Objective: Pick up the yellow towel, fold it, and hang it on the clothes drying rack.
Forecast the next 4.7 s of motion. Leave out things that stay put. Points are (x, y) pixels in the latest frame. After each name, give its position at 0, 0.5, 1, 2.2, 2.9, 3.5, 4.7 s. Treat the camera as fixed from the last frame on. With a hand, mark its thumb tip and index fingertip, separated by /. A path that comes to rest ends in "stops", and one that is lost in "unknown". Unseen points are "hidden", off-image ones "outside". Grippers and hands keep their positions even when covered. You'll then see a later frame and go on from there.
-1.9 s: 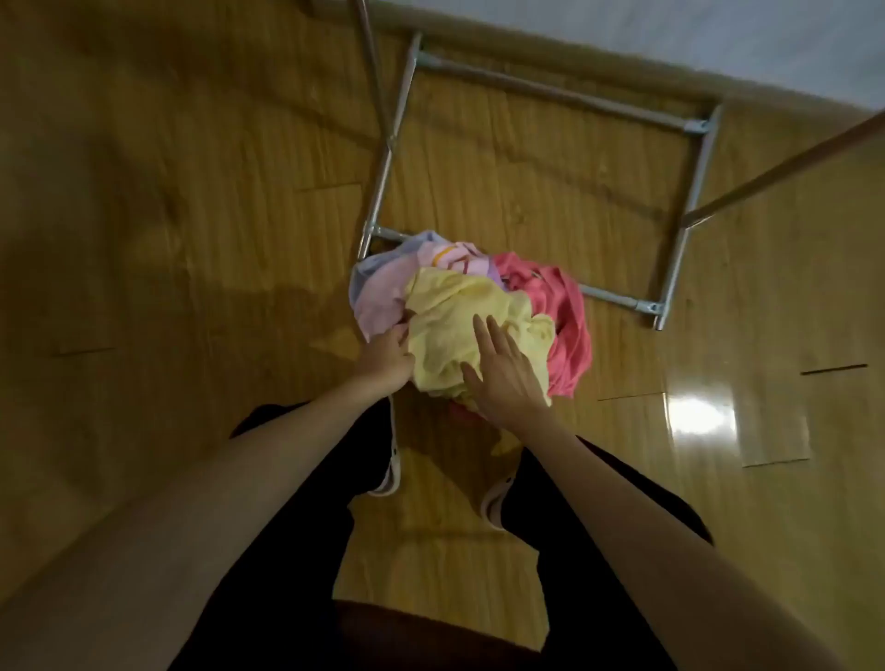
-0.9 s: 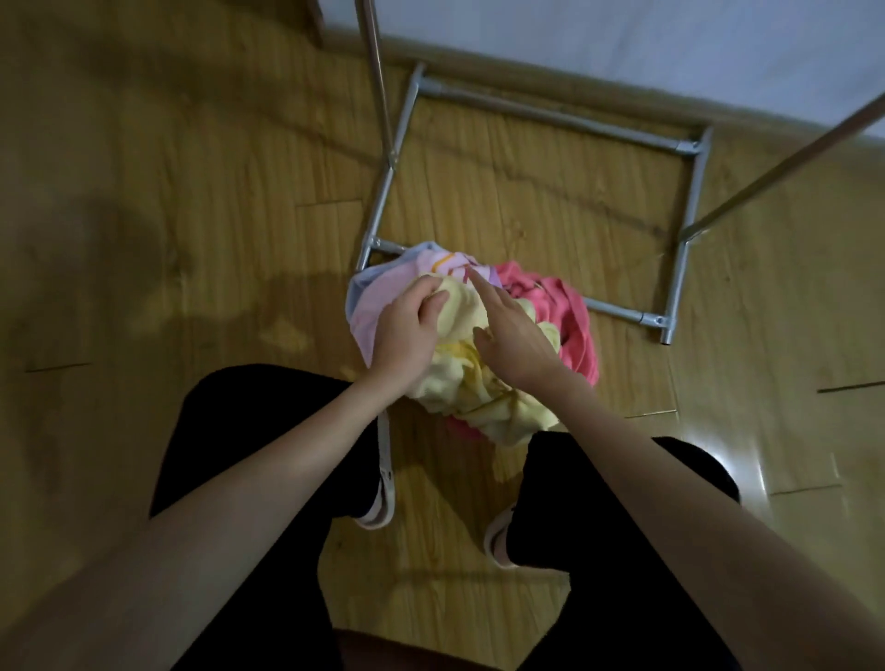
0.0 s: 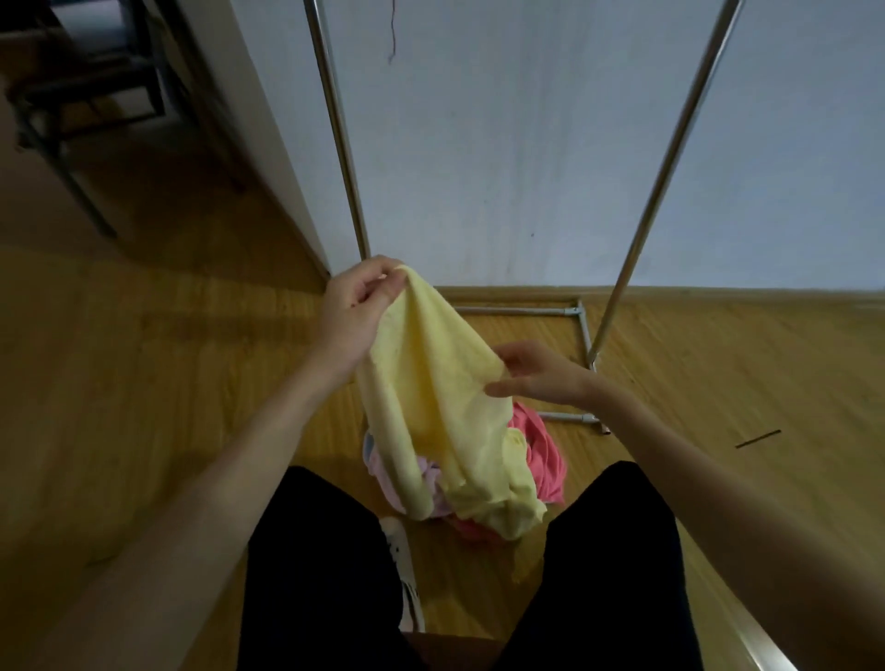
yellow towel: (436, 380) (449, 393) (457, 402) (486, 437) (453, 402) (436, 386) (457, 399)
left hand: (403, 274)/(417, 282) (382, 253)/(397, 255) (414, 311)/(437, 308) (512, 277)/(514, 303) (458, 219)/(444, 261) (406, 249)/(409, 276) (419, 256)/(442, 268)
right hand: (483, 391)/(482, 379) (535, 357)/(546, 368) (520, 213)/(496, 204) (521, 360)/(529, 330) (517, 366)/(512, 358) (553, 309)/(556, 317) (493, 343)/(502, 349)

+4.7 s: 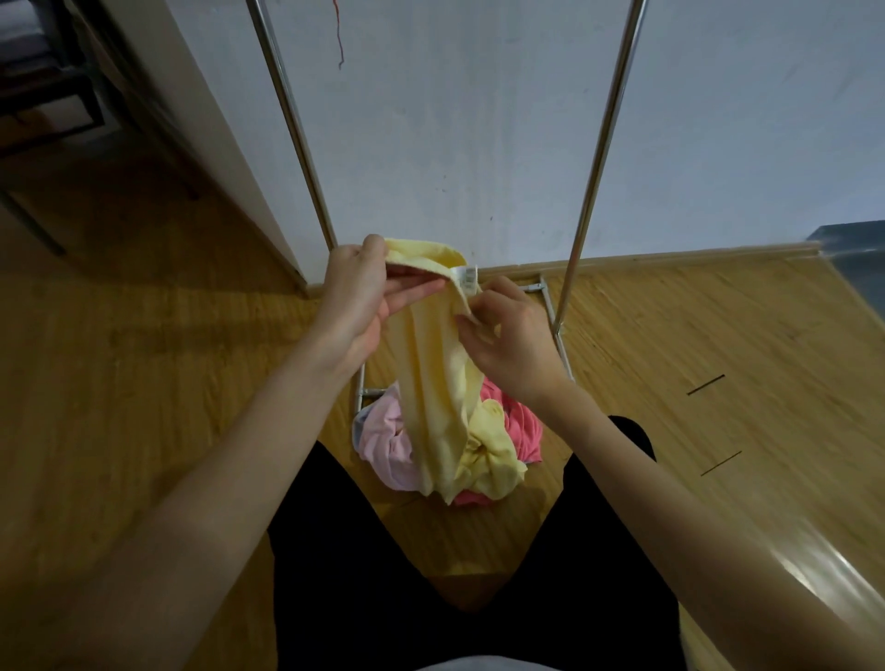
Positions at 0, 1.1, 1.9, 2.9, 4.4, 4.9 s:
yellow towel: (433, 367) (452, 365) (463, 390) (479, 372) (463, 323) (456, 296)
left hand: (389, 250)/(409, 258) (374, 270)/(399, 240) (417, 354)/(469, 354) (480, 277)/(469, 273) (441, 274)/(412, 186) (445, 353)/(443, 346)
right hand: (458, 318)/(467, 322) (528, 262)/(530, 245) (505, 275)/(500, 262) (518, 260)/(519, 257) (490, 187)/(478, 174) (499, 122)/(490, 107)

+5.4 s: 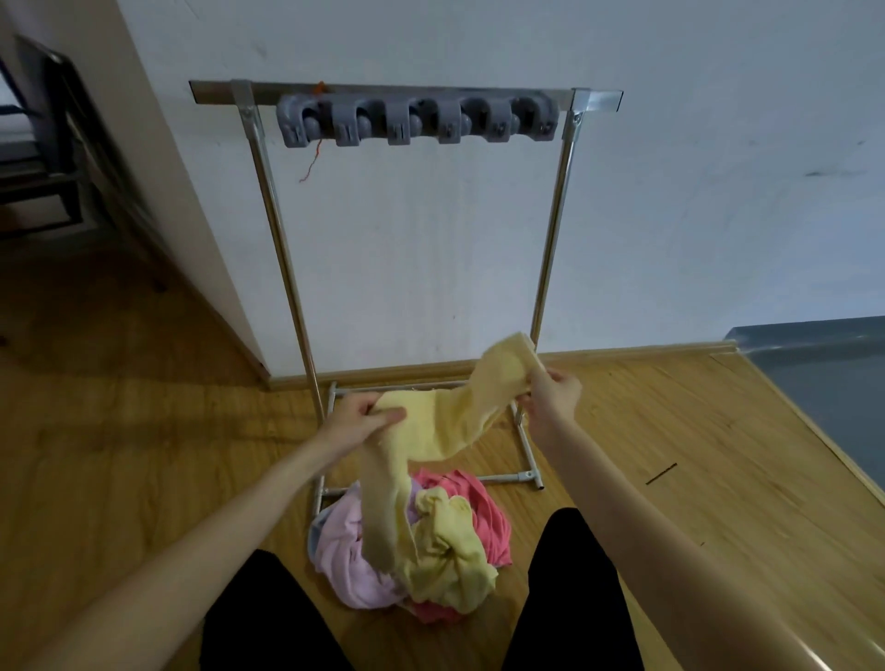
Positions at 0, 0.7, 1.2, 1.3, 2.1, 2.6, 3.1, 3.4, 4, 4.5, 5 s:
yellow towel: (429, 422) (410, 446) (443, 393) (449, 384) (500, 183) (565, 103) (534, 174) (525, 215) (531, 231) (531, 226) (520, 295)
left hand: (405, 413)/(405, 415) (449, 406)/(443, 409) (432, 381)/(449, 363) (433, 367)/(460, 333) (454, 193)/(491, 160) (523, 110)/(538, 87) (512, 158)/(528, 138) (514, 184)/(529, 158) (523, 185)/(533, 171) (520, 250)/(535, 227) (453, 373)/(467, 343)
right hand: (528, 373)/(526, 373) (459, 430)/(438, 408) (518, 362)/(524, 367) (528, 353)/(537, 345) (584, 174)/(540, 165) (634, 120)/(605, 88) (596, 164)/(578, 145) (575, 186)/(561, 160) (580, 199)/(561, 171) (565, 210)/(551, 185) (527, 355)/(525, 321)

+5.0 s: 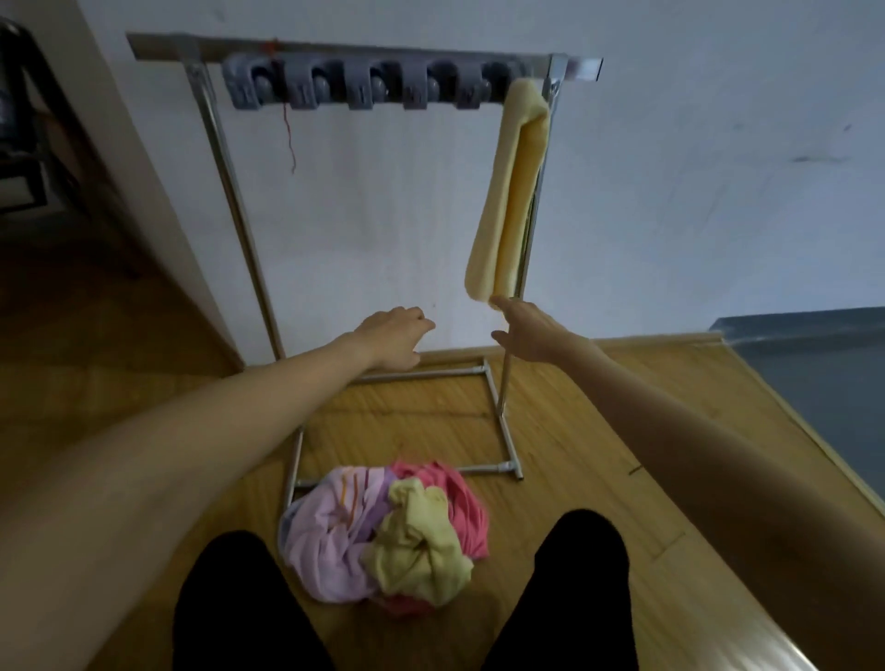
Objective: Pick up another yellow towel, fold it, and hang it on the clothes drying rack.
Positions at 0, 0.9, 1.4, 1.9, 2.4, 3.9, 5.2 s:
yellow towel: (418, 546) (418, 546) (417, 540) (414, 525) (407, 493) (402, 446) (348, 479)
left hand: (416, 351)/(433, 320) (380, 525)/(371, 523) (400, 499)/(405, 480) (399, 491)/(400, 490) (398, 454)/(388, 429) (316, 371)/(328, 390) (296, 310)/(311, 326)
right hand: (496, 332)/(495, 297) (431, 522)/(435, 500) (419, 499)/(430, 487) (422, 528)/(422, 520) (413, 465)/(409, 455) (457, 340)/(470, 372) (361, 443)/(382, 462)

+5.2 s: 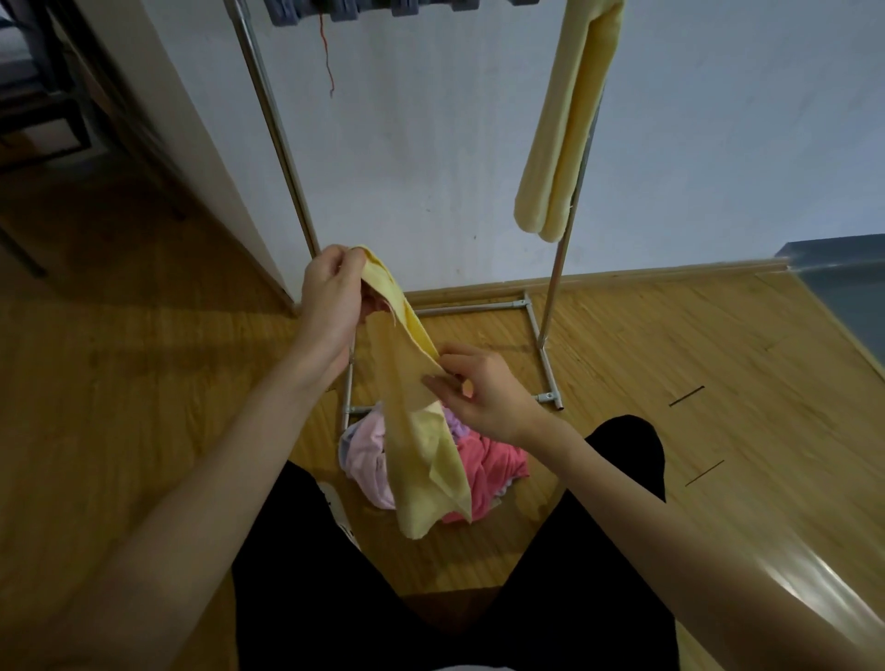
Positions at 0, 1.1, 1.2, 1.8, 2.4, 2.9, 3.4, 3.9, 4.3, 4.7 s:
yellow towel: (415, 408) (444, 373) (446, 378) (446, 391) (471, 384) (467, 386) (458, 374) (467, 356) (464, 341) (454, 330)
left hand: (360, 252)/(376, 267) (367, 275)/(340, 299) (368, 278)/(351, 295) (412, 354)/(453, 356) (464, 343)/(457, 344) (473, 282)/(466, 287) (482, 260)/(465, 267) (492, 218)/(473, 234) (436, 247)/(425, 207) (429, 370)/(436, 342)
right hand: (426, 376)/(447, 393) (518, 272)/(513, 262) (522, 267)/(533, 241) (493, 271)/(482, 268) (503, 266)/(491, 260) (489, 266)/(485, 257) (485, 255)/(478, 249) (491, 241)/(484, 217) (482, 213)/(465, 196) (476, 193)/(461, 181)

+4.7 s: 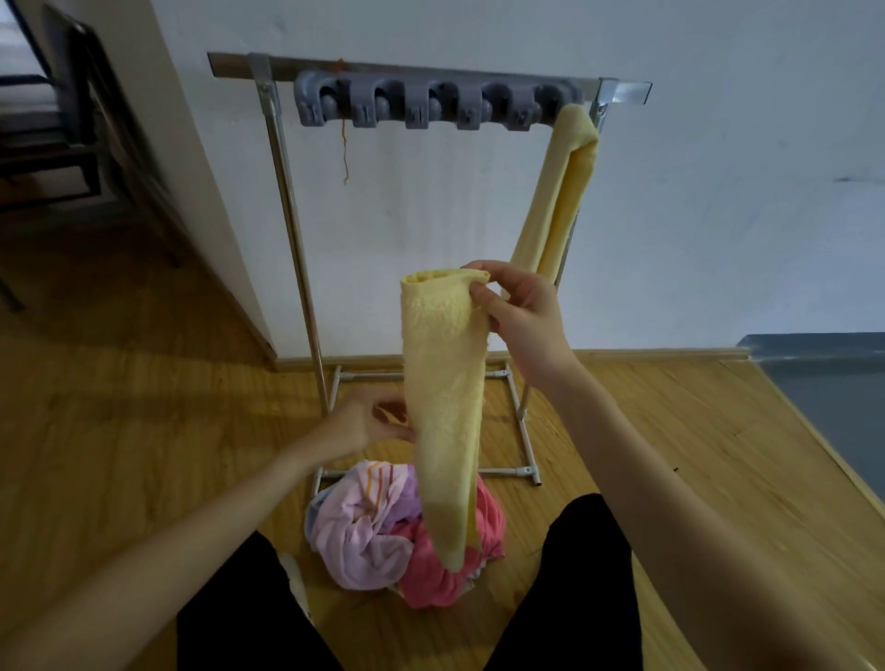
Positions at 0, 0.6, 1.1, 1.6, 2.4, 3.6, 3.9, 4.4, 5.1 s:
yellow towel: (445, 408) (455, 403) (418, 433) (440, 454) (501, 376) (614, 66) (594, 119) (566, 167) (555, 188)
left hand: (416, 443)/(424, 415) (420, 421)/(416, 428) (447, 395)/(448, 405) (446, 409)/(439, 418) (456, 334)/(468, 349) (554, 90)/(563, 69) (532, 139)/(553, 120) (537, 196)/(560, 159) (508, 278)/(496, 273)
right hand: (473, 287)/(460, 275) (554, 335)/(552, 321) (476, 438)/(457, 396) (456, 423)/(484, 432) (558, 365)/(544, 375) (668, 100)/(657, 83) (648, 152)/(633, 140) (606, 188)/(598, 164) (577, 259)/(582, 264)

